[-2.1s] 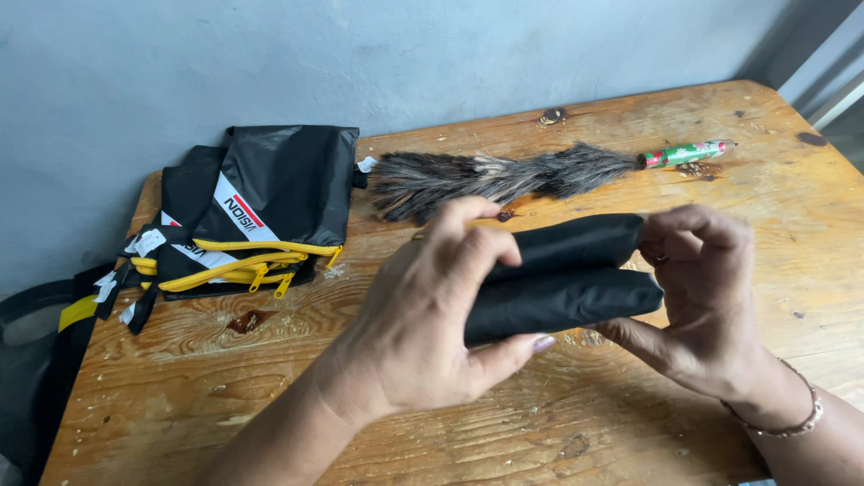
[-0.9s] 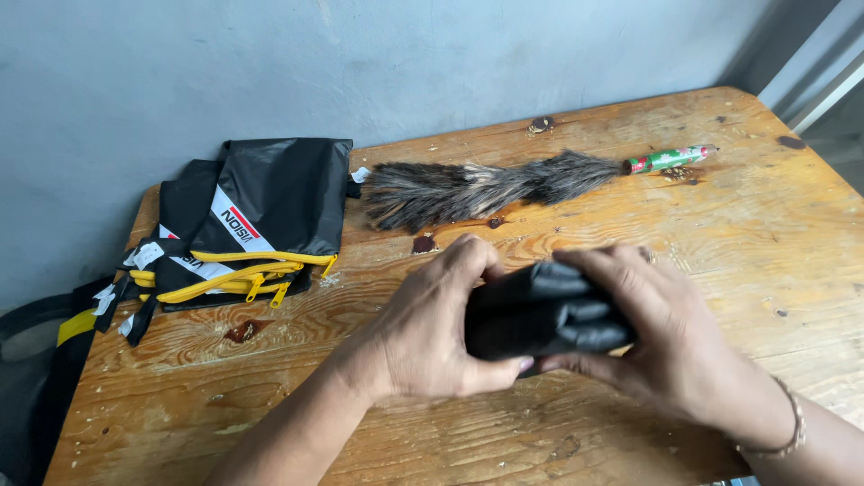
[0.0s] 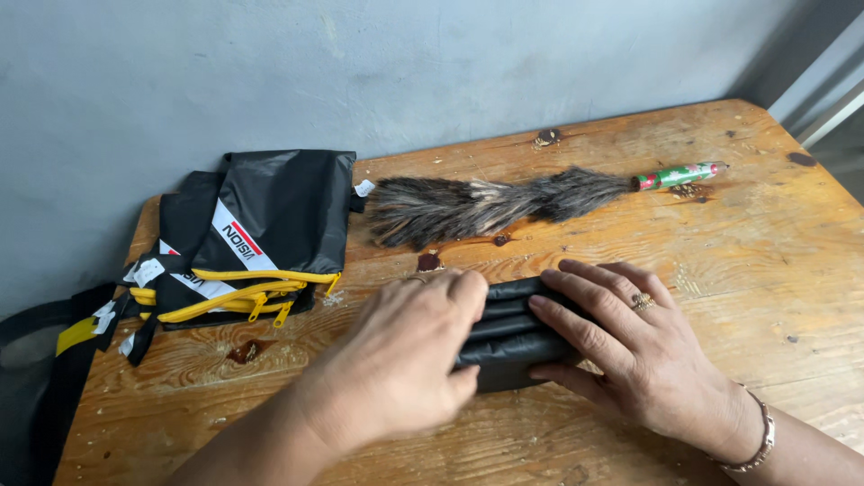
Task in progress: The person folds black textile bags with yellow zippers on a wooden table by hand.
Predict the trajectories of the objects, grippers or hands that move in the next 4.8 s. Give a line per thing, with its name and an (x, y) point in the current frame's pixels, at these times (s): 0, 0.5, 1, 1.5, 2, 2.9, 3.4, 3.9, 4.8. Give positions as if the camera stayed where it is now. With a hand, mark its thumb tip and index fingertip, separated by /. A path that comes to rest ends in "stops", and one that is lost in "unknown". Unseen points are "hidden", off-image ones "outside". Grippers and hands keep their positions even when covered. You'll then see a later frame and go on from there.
folded black fabric bundle: (510, 333) (515, 318) (532, 323) (549, 323) (541, 318) (526, 311) (509, 311) (501, 319) (508, 321)
left hand: (478, 371)/(470, 325) (541, 343)/(489, 280) (554, 356)/(503, 307) (544, 340)/(500, 308) (544, 346)/(494, 305) (511, 319)/(447, 248) (469, 270)/(427, 238) (471, 275)/(447, 243) (523, 405)/(512, 261)
right hand: (536, 373)/(536, 301) (526, 355)/(549, 298) (554, 364)/(576, 318) (588, 327)/(601, 295) (579, 343)/(607, 307) (597, 269)/(606, 258) (503, 377)/(494, 284) (524, 318)/(535, 236) (553, 401)/(508, 263)

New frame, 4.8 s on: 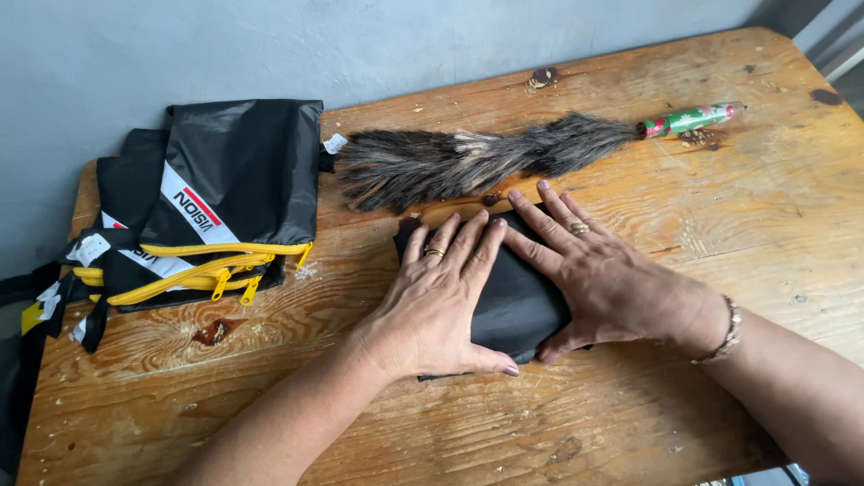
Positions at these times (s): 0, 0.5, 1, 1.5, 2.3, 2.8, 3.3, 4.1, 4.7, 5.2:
folded black fabric bundle: (497, 288) (491, 284) (496, 283) (503, 281) (487, 257) (494, 263) (525, 266) (530, 278) (532, 298) (528, 309)
left hand: (514, 374)/(501, 223) (525, 379)/(487, 223) (515, 337)/(499, 223) (535, 367)/(487, 226) (466, 262)/(375, 205) (467, 263)/(377, 198) (496, 322)/(417, 212) (504, 375)/(472, 267) (450, 300)/(464, 296) (438, 303)/(429, 323)
right hand: (546, 367)/(496, 225) (482, 323)/(489, 233) (447, 322)/(470, 217) (533, 254)/(571, 191) (523, 237)/(573, 219) (513, 261)/(541, 187) (573, 305)/(562, 217) (585, 295)/(569, 217) (580, 304)/(558, 234) (577, 304)/(552, 241)

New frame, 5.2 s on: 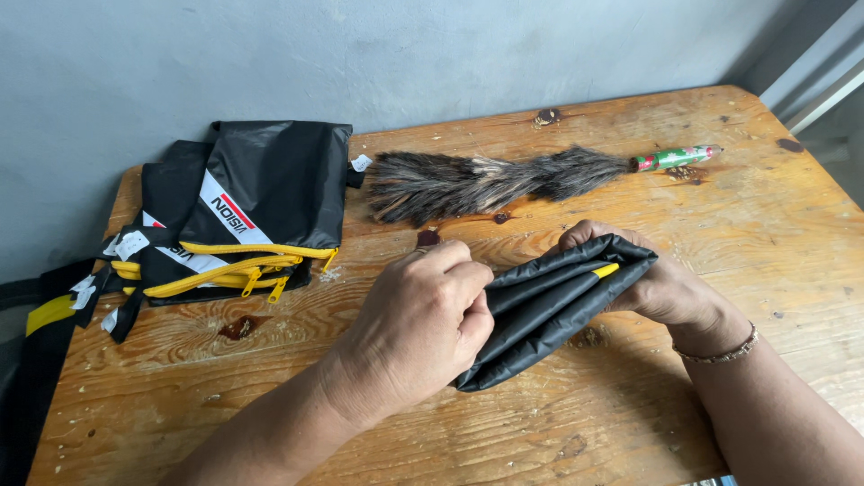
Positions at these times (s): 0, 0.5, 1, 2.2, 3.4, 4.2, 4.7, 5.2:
folded black fabric bundle: (545, 305) (546, 299) (555, 294) (525, 299) (522, 307) (515, 307) (518, 294) (515, 271)
left hand: (469, 294)/(462, 310) (556, 358)/(479, 328) (517, 348)/(497, 316) (521, 384)/(491, 334) (540, 373)/(496, 252) (520, 323)/(439, 236) (511, 332)/(433, 248) (490, 309)/(444, 254)
right hand: (587, 305)/(563, 252) (587, 303)/(562, 256) (595, 322)/(577, 249) (557, 322)/(564, 288) (501, 347)/(496, 267) (518, 305)/(550, 219) (538, 270)/(547, 215) (559, 284)/(590, 224)

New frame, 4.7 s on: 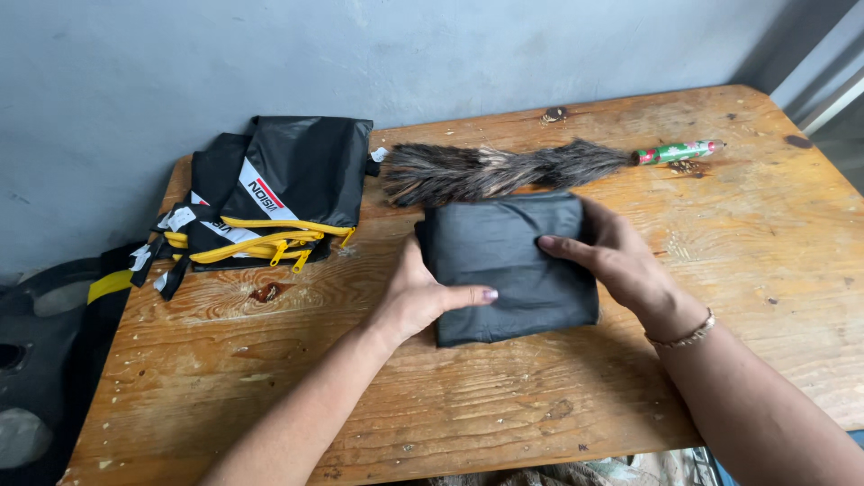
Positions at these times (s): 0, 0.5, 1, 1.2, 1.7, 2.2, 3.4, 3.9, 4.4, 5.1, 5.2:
folded black fabric bundle: (510, 267) (506, 243) (514, 259) (513, 296) (492, 321) (495, 324) (518, 305) (524, 314) (509, 285) (494, 275) (492, 281)
left hand: (499, 295)/(436, 226) (481, 274)/(442, 225) (472, 268)/(454, 224) (446, 240)/(449, 267) (461, 234)/(459, 288) (460, 238)/(447, 269) (458, 246)/(457, 268) (449, 239)/(455, 227) (489, 289)/(448, 246) (482, 291)/(469, 235) (484, 294)/(471, 236)
right hand: (529, 245)/(542, 198) (547, 258)/(576, 202) (565, 257)/(587, 200) (548, 257)/(570, 249) (480, 347)/(467, 263) (475, 382)/(483, 261) (535, 259)/(539, 219) (486, 386)/(469, 265) (557, 366)/(534, 230) (516, 271)/(545, 210) (506, 281)/(512, 214)

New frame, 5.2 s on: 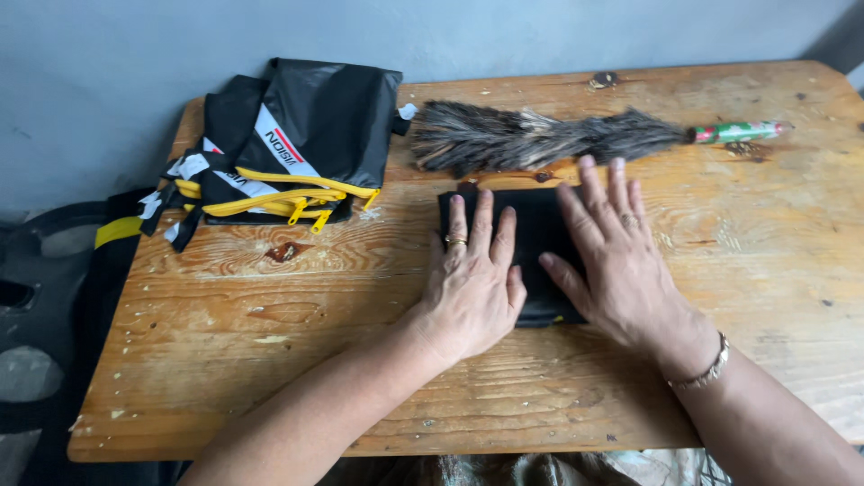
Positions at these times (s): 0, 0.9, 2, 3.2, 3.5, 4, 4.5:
folded black fabric bundle: (529, 259) (547, 273) (578, 310) (580, 337) stops
black VISION pouch with yellow zipper: (324, 124) (321, 128) (413, 206) (436, 192) (445, 216) (433, 233) (438, 227)
left hand: (518, 272)/(509, 209) (340, 187)/(329, 171) (459, 219)/(465, 225) (498, 229)/(494, 240) (496, 232)/(514, 226) (503, 245)/(522, 225) (525, 287)/(548, 246)
right hand: (546, 261)/(560, 188) (546, 293)/(529, 231) (558, 331)/(568, 256) (571, 347)/(564, 255) (566, 336)/(553, 249) (563, 338)/(556, 250) (564, 326)/(543, 240)

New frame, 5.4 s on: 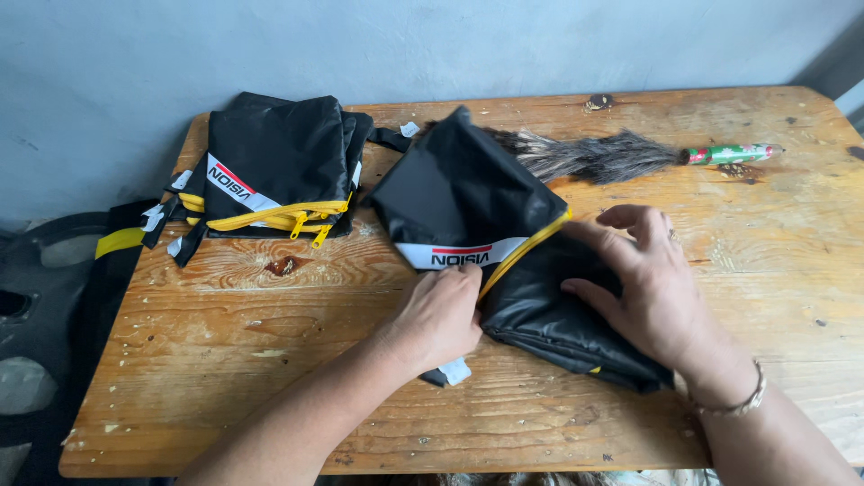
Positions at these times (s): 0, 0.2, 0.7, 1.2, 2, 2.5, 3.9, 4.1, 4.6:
folded black fabric bundle: (578, 305) (580, 299) (578, 293) (584, 284) (599, 284) (609, 255) (559, 283) (562, 283) (553, 287)
black VISION pouch with yellow zipper: (462, 203) (457, 206) (455, 208) (451, 232) (461, 239) (479, 198) (541, 147) (544, 143) (521, 180)
left hand: (469, 311)/(470, 291) (469, 316)/(473, 301) (476, 325)/(473, 312) (506, 329)/(479, 342) (537, 330)/(519, 344) (561, 294)/(549, 278) (548, 264)/(522, 205) (545, 277)/(513, 210) (520, 251)/(458, 223)
right hand: (570, 283)/(570, 224) (555, 304)/(538, 282) (535, 353)/(526, 267) (552, 314)/(545, 264) (549, 305)/(546, 266) (561, 297)/(614, 263) (596, 216)/(601, 221) (600, 221)/(615, 203) (563, 266)/(600, 226)

